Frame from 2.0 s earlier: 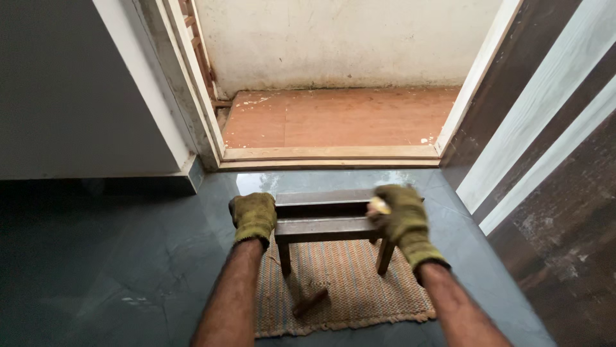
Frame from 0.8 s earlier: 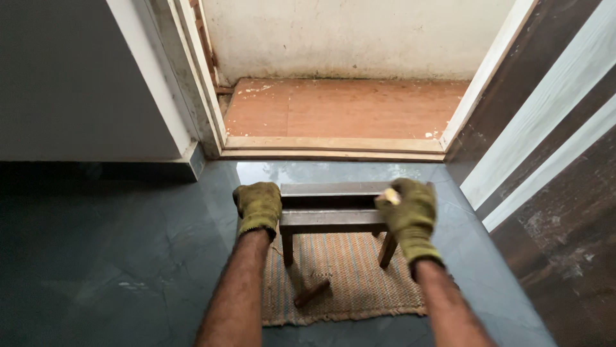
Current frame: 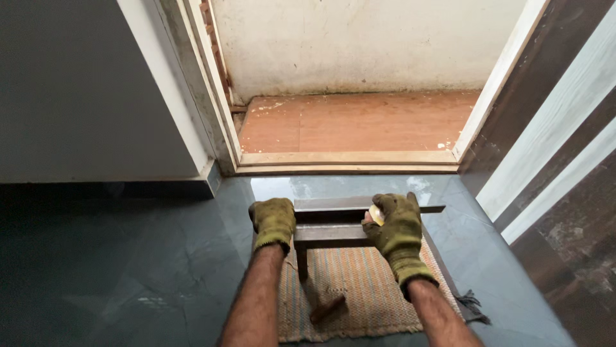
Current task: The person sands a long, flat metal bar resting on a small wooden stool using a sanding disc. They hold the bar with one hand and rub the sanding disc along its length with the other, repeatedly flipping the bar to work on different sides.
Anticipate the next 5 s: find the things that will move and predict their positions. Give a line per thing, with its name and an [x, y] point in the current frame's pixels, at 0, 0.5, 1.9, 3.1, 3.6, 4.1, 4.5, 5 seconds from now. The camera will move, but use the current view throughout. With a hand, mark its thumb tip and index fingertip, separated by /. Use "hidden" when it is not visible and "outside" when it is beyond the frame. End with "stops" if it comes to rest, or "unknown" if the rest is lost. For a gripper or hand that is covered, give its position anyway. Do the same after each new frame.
small yellowish sanding disc: [376, 215] [375, 216] [419, 219] [407, 212] [414, 215] [410, 214] [337, 220] [340, 215]
right hand: [371, 212]/[378, 199] [368, 217]/[375, 203] [405, 216]/[413, 201] [399, 215]/[409, 200] [401, 210]/[412, 198] [400, 216]/[406, 208] [333, 228]/[337, 212] [335, 223]/[343, 208]

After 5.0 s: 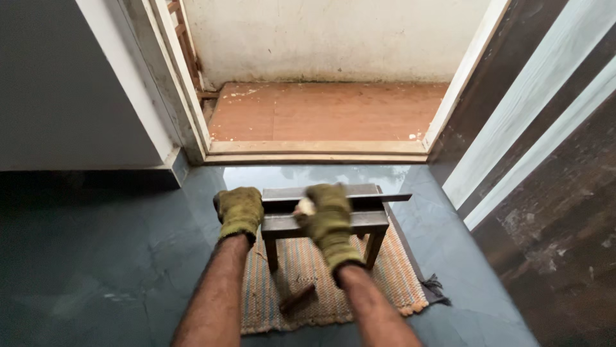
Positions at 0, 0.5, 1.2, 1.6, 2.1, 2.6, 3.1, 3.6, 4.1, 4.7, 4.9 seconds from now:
small yellowish sanding disc: [306, 206] [321, 212] [402, 202] [392, 203] [376, 203] [305, 213] [284, 210] [352, 202] [288, 213] [317, 204] [268, 208]
right hand: [301, 214]/[309, 198] [316, 217]/[327, 199] [397, 205]/[404, 187] [385, 201]/[390, 191] [366, 198]/[372, 193] [305, 209]/[311, 194] [274, 211]/[278, 196] [341, 198]/[346, 184] [285, 211]/[290, 201] [308, 203]/[316, 189] [267, 209]/[270, 198]

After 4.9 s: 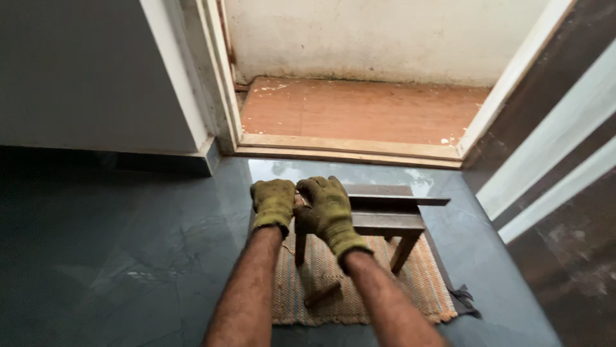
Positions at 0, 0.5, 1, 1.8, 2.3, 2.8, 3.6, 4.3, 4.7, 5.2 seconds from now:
small yellowish sanding disc: [302, 199] [423, 202] [417, 208] [418, 194] [415, 204] [422, 201] [422, 198] [426, 201] [364, 200] [413, 211]
left hand: [289, 200]/[284, 200] [288, 194]/[287, 198] [287, 194]/[287, 196] [298, 229]/[300, 182] [307, 230]/[302, 175] [309, 202]/[296, 181] [319, 207]/[302, 172] [299, 189]/[295, 186] [302, 182]/[292, 187] [290, 204]/[293, 192]
right hand: [302, 199]/[305, 189] [412, 197]/[422, 186] [403, 209]/[415, 193] [407, 208]/[403, 185] [401, 217]/[405, 186] [407, 212]/[410, 185] [409, 209]/[407, 186] [409, 211]/[417, 187] [348, 199]/[367, 180] [402, 215]/[410, 199]

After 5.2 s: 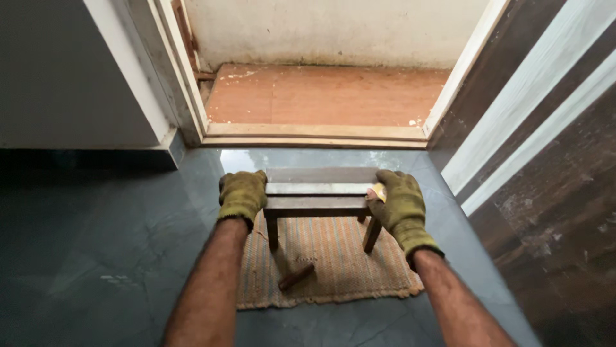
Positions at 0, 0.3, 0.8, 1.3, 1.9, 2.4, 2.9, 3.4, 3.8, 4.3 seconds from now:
small yellowish sanding disc: [378, 192] [297, 201] [380, 197] [354, 195] [287, 195] [386, 196] [317, 196] [299, 194] [370, 202] [311, 203]
left hand: [257, 195]/[260, 182] [256, 194]/[260, 185] [260, 196]/[257, 183] [254, 211]/[262, 188] [263, 205]/[260, 188] [257, 203]/[262, 191] [254, 185]/[257, 183] stops
right hand: [368, 197]/[375, 180] [290, 203]/[301, 184] [369, 197]/[375, 187] [344, 196]/[351, 185] [286, 199]/[292, 190] [374, 198]/[383, 191] [314, 203]/[317, 193] [296, 198]/[302, 188] [362, 205]/[362, 189] [310, 210]/[310, 195]

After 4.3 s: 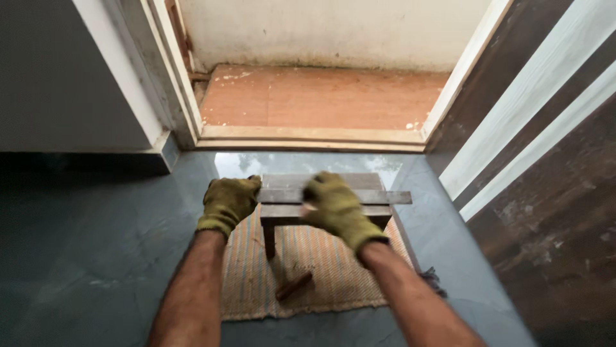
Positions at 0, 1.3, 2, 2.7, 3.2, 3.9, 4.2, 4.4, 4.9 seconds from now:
long flat metal bar: [320, 197] [320, 192] [284, 193] [280, 194] [269, 198] stops
small yellowish sanding disc: [309, 206] [280, 207] [346, 201] [349, 206] [350, 202] [338, 198] [336, 200] [337, 204] [340, 202]
left hand: [250, 186]/[252, 184] [252, 189]/[257, 186] [219, 190]/[229, 193] [266, 195]/[265, 172] [304, 208]/[270, 171] [312, 203]/[273, 173] stops
right hand: [308, 213]/[308, 198] [275, 212]/[281, 200] [337, 207]/[343, 194] [343, 207]/[347, 192] [338, 201]/[347, 193] [332, 199]/[333, 186] [330, 201]/[334, 191] [327, 205]/[327, 195] [333, 203]/[337, 192]

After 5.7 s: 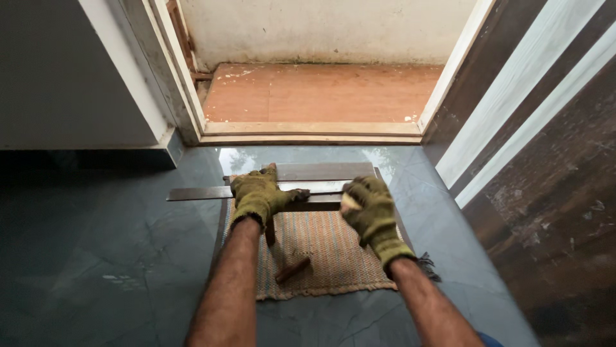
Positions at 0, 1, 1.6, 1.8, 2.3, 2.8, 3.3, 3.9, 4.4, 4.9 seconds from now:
small yellowish sanding disc: [350, 202] [379, 180] [378, 186] [375, 189] [364, 196] [378, 189] [359, 200] [337, 196] [327, 199] [327, 195]
left hand: [310, 195]/[271, 168] [310, 194]/[273, 168] [308, 197]/[273, 167] [306, 188]/[273, 167] [301, 192]/[271, 167] [301, 185]/[271, 169] [300, 183]/[271, 169] [301, 182]/[272, 169] [300, 178]/[272, 166] [301, 174]/[273, 164]
right hand: [349, 199]/[346, 188] [370, 180]/[379, 165] [368, 184]/[373, 169] [367, 187]/[370, 173] [359, 197]/[363, 185] [369, 188]/[377, 173] [355, 199]/[358, 187] [334, 196]/[340, 185] [319, 194]/[325, 185] [311, 196]/[323, 181]

